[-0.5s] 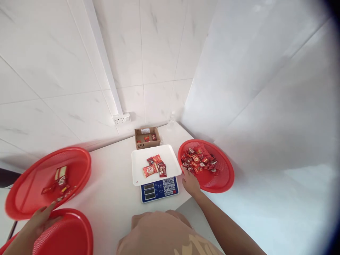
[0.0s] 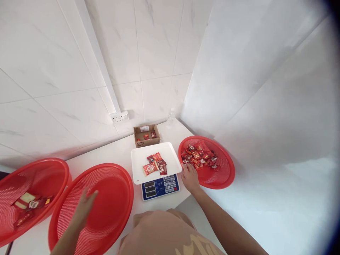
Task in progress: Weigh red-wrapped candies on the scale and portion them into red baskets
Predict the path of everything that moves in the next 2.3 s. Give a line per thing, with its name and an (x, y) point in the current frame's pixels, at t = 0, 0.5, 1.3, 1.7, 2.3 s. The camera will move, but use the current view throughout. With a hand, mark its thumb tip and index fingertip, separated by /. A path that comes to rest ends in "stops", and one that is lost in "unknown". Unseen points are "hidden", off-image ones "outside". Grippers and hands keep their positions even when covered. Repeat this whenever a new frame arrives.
red plastic basket: (92, 211) (95, 209) (99, 206) stops
dark red candy packet with white logo: (163, 168) (161, 164) (103, 201) stops
large orange-red snack packet: (150, 168) (150, 168) (151, 167) (117, 188) (117, 188)
right hand: (183, 173)/(181, 164) (163, 168)/(164, 160) (153, 171)/(151, 168) (138, 170)/(138, 159) (150, 165)/(150, 159)

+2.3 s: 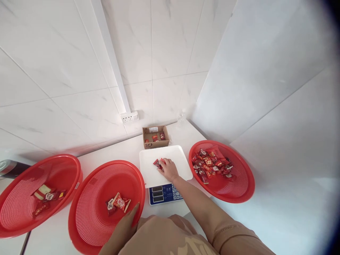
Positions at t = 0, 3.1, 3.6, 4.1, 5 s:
red plastic basket: (107, 207) (105, 200) stops
flat pink and cream packet: hidden hidden hidden (212, 163) (139, 182)
left hand: (140, 222)/(140, 203) (131, 206)/(134, 199) unknown

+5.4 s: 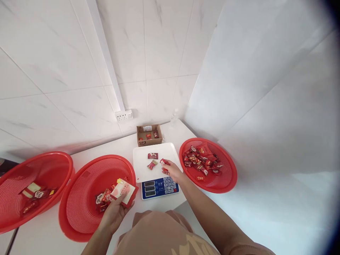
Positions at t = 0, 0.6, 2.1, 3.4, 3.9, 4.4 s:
flat pink and cream packet: (124, 191) (125, 192) (153, 160) stops
small orange-red candy: hidden hidden (174, 180) (128, 193) (128, 198) (127, 203)
left hand: (128, 192)/(128, 187) (129, 194)/(128, 188) (136, 196)/(137, 194) (128, 190)/(128, 188) unknown
right hand: (161, 163)/(162, 161) (164, 163)/(164, 157) (171, 182)/(170, 172) (198, 174)/(195, 169) unknown

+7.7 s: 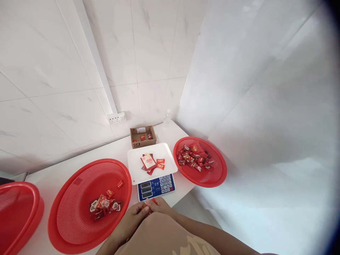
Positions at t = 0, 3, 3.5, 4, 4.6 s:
red plastic basket: (12, 218) hidden hidden (84, 179) (96, 177)
right hand: (146, 199)/(153, 212) (185, 168)/(187, 175) stops

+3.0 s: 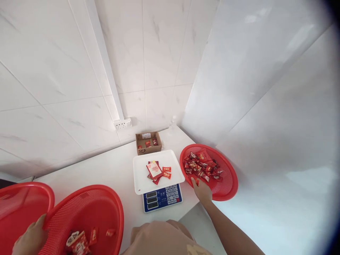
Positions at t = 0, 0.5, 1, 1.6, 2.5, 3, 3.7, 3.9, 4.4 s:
red plastic basket: hidden hidden (89, 186) (101, 185) stops
flat pink and cream packet: (154, 169) (154, 169) (154, 169) (154, 169) (151, 169) (115, 181) stops
small orange-red candy: (167, 169) (167, 169) (167, 169) (167, 169) (167, 169) (167, 169) (167, 169) (169, 169) (157, 171)
small orange-red candy: (167, 175) (167, 175) (167, 175) (167, 175) (167, 175) (167, 175) (167, 175) (169, 175) (157, 174)

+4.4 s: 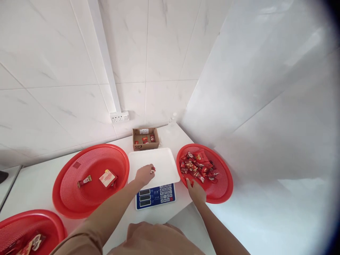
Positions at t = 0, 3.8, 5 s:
long dark red snack packet: hidden (195, 165) (155, 168)
right hand: (187, 178)/(189, 185) (192, 164)/(191, 162) (192, 168)/(192, 166)

